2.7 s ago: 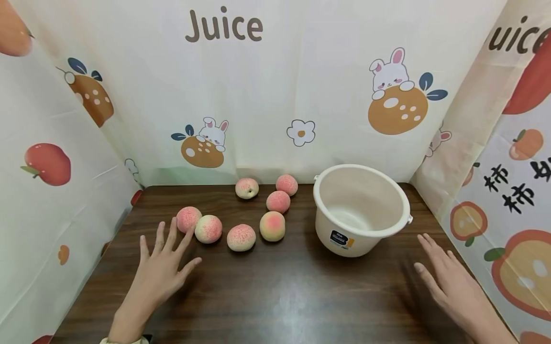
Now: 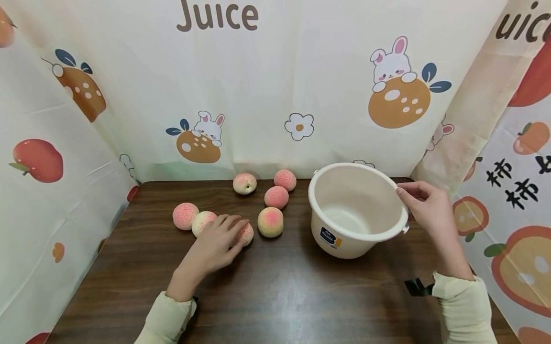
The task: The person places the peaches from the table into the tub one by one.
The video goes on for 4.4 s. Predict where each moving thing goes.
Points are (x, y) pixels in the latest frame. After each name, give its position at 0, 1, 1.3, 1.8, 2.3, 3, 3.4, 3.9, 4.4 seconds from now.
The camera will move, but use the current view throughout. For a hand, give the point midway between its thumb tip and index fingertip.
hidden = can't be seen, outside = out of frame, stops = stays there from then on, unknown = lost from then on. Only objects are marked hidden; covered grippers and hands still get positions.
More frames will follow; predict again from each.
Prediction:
pink and cream speckled peach: (242, 234) (242, 233) (242, 232) (244, 224) (253, 213) (284, 192) (304, 183) (333, 176) (347, 187)
left hand: (245, 232) (248, 235) (248, 234) (248, 225) (259, 213) (289, 195) (310, 186) (338, 180) (353, 193)

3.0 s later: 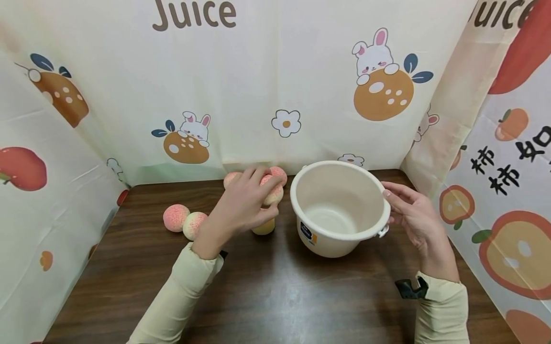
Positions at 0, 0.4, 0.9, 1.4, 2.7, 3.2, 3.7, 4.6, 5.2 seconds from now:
pink and cream speckled peach: (269, 190) (289, 180) (317, 172) (333, 182) (321, 216) (320, 219) (317, 220) (312, 224) (312, 224)
left hand: (275, 193) (296, 183) (323, 175) (339, 188) (325, 220) (323, 220) (326, 221) (322, 185) (295, 184)

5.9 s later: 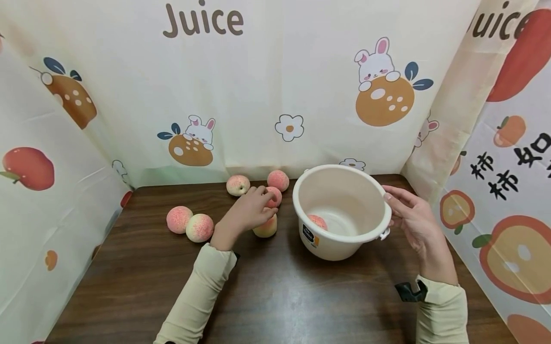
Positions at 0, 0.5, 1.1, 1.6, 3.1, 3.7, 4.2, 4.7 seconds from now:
yellow peach with pink blush: (265, 225) (267, 223) (267, 222) (265, 216) (270, 181) (286, 175) (306, 178) (316, 187)
left hand: (274, 209) (275, 218) (275, 222) (271, 217) (278, 183) (294, 177) (314, 183) (323, 192)

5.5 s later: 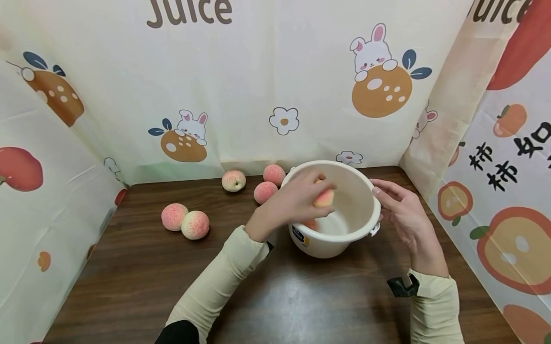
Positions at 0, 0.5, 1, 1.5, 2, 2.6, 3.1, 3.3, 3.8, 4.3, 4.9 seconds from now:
yellow peach with pink blush: (322, 196) (324, 193) (322, 199) (320, 203) (318, 205) (315, 207) stops
left hand: (334, 199) (335, 199) (331, 206) (330, 208) (329, 206) (323, 205) (323, 207) (321, 206) (319, 205) (322, 204) (327, 190)

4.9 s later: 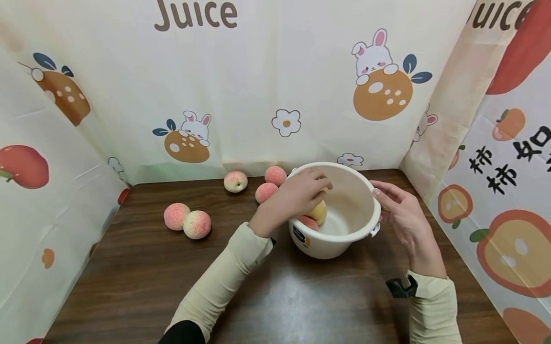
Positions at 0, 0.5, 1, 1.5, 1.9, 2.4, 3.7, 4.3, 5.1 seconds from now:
left hand: (328, 191) (312, 186) (282, 187) (252, 186) (228, 188) (216, 194) (213, 214) (211, 227) (214, 223)

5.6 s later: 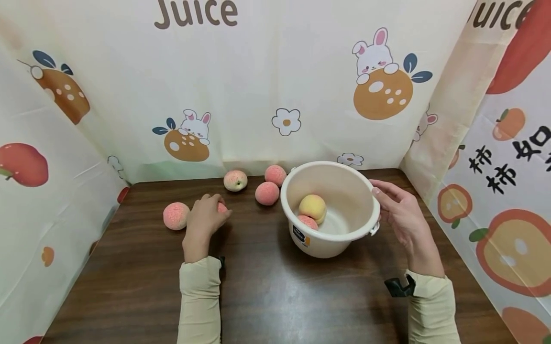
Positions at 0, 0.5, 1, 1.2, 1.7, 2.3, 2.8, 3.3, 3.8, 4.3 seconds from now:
pink and cream speckled peach: (217, 211) (228, 205) (241, 199) (246, 199) (257, 191) (274, 182) (283, 175) (297, 172) (316, 174) (332, 182)
left hand: (226, 210) (237, 203) (251, 198) (255, 196) (267, 186) (284, 180) (293, 174) (309, 169) (329, 174) (343, 183)

